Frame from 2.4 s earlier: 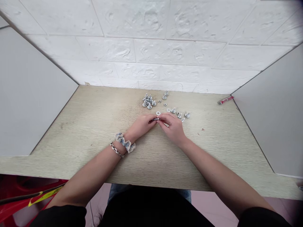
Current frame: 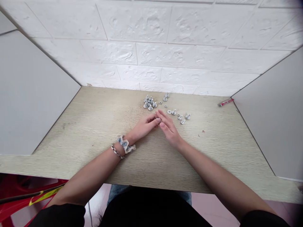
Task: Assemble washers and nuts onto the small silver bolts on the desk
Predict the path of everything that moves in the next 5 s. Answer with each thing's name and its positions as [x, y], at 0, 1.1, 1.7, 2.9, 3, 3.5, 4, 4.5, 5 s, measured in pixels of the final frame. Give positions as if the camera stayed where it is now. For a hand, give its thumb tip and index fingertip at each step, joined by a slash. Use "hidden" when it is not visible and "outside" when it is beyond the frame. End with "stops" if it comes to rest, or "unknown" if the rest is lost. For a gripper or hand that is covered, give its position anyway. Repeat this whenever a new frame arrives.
silver bolt with washer: [159, 120] hidden hidden [149, 112] [155, 120] [154, 116] [142, 108] [144, 110] [153, 116]
left hand: [162, 119]/[163, 123] [163, 122]/[163, 114] [167, 126]/[165, 114] [150, 107]/[148, 101] [158, 116]/[157, 105] [154, 111]/[151, 101] [144, 108]/[146, 110] [148, 111]/[149, 111] [157, 116]/[160, 111]
right hand: [160, 123]/[153, 112] [159, 128]/[151, 112] [165, 120]/[158, 110] [167, 119]/[155, 118] [162, 122]/[153, 115] [160, 123]/[154, 120] [151, 133]/[148, 127] [153, 131]/[148, 122] [156, 123]/[156, 112]

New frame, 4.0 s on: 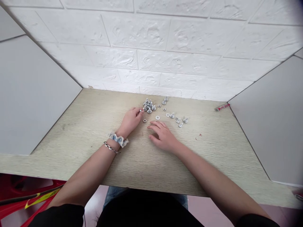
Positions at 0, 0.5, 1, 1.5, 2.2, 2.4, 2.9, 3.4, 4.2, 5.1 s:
silver bolt with washer: [142, 111] [143, 113] [152, 119] [157, 125] hidden hidden hidden hidden hidden [134, 113]
left hand: [143, 111]/[145, 112] [147, 113]/[148, 113] [155, 118]/[158, 114] [159, 123]/[162, 113] [158, 120]/[157, 109] [153, 115]/[152, 105] [158, 120]/[157, 111] [147, 108]/[145, 104] [140, 112]/[139, 116] [148, 122]/[147, 123]
right hand: [150, 136]/[147, 129] [151, 133]/[147, 125] [155, 126]/[154, 115] [153, 127]/[152, 123] [153, 129]/[150, 118] [153, 130]/[149, 120] [152, 131]/[150, 119] [152, 131]/[149, 120] [153, 131]/[149, 127] [169, 117]/[168, 119]

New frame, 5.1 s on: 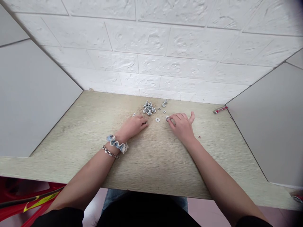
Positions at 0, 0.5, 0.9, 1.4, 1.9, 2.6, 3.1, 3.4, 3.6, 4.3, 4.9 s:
small silver hex nut: [145, 122] [151, 122] hidden hidden hidden [155, 130] stops
silver bolt with washer: [170, 119] [158, 129] stops
left hand: [148, 124]/[147, 125] [152, 124]/[152, 122] [159, 131]/[162, 129] [158, 131]/[160, 129] [158, 132]/[159, 131] [157, 133]/[156, 132] [157, 133]/[156, 132] [157, 133]/[156, 132] [157, 132]/[156, 132] [156, 132]/[154, 132] [157, 132]/[157, 132]
right hand: [169, 119]/[168, 121] [158, 127]/[158, 129] [156, 131]/[157, 135] [156, 132]/[157, 135] [165, 128]/[160, 132] [163, 130]/[157, 133] [162, 130]/[157, 134] [161, 130]/[157, 133] [161, 130]/[157, 132] [157, 130]/[156, 131] [156, 131]/[155, 130]

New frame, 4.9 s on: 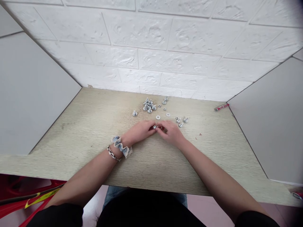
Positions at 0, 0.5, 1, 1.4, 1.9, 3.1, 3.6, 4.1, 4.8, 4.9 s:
left hand: [157, 129]/[157, 130] [156, 129]/[155, 130] [156, 127]/[157, 128] [155, 126]/[158, 125] [155, 127]/[157, 127] [156, 128]/[157, 130] [154, 124]/[153, 128] stops

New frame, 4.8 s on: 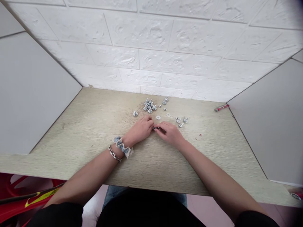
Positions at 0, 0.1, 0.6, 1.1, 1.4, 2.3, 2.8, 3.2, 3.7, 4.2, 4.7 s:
silver bolt with washer: [158, 128] [158, 128] [158, 127] [157, 128] [166, 123] hidden hidden hidden hidden hidden [180, 129]
silver bolt with washer: [150, 110] [150, 110] [150, 110] [150, 110] [150, 110] [150, 113] [158, 119] hidden hidden hidden [161, 123]
left hand: [153, 125]/[153, 128] [153, 125]/[153, 129] [154, 125]/[154, 128] [155, 126]/[154, 128] [153, 123]/[153, 123] [149, 117]/[153, 114] [157, 123]/[160, 122] [160, 130]/[165, 122] [160, 127]/[164, 122] stops
right hand: [156, 129]/[154, 129] [155, 129]/[153, 129] [156, 130]/[153, 129] [157, 127]/[153, 128] [168, 123]/[164, 124] [163, 124]/[158, 125] [159, 126]/[157, 125] [160, 125]/[160, 128] [159, 125]/[162, 130] [159, 123]/[157, 128] [156, 127]/[159, 131]

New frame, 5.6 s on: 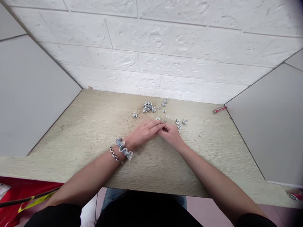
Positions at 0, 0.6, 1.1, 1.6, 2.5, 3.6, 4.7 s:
silver bolt with washer: [164, 125] [157, 123] [160, 127] [161, 127] [159, 126] [158, 129] [157, 129]
left hand: [160, 132]/[165, 126] [156, 126]/[159, 119] [159, 131]/[164, 124] [159, 131]/[164, 125] [158, 128]/[161, 121] [159, 131]/[164, 122] [158, 131]/[163, 124]
right hand: [156, 130]/[156, 131] [162, 123]/[160, 122] [155, 128]/[157, 122] [154, 129]/[157, 123] [162, 126]/[159, 127] [160, 126]/[158, 129] [159, 126]/[158, 130]

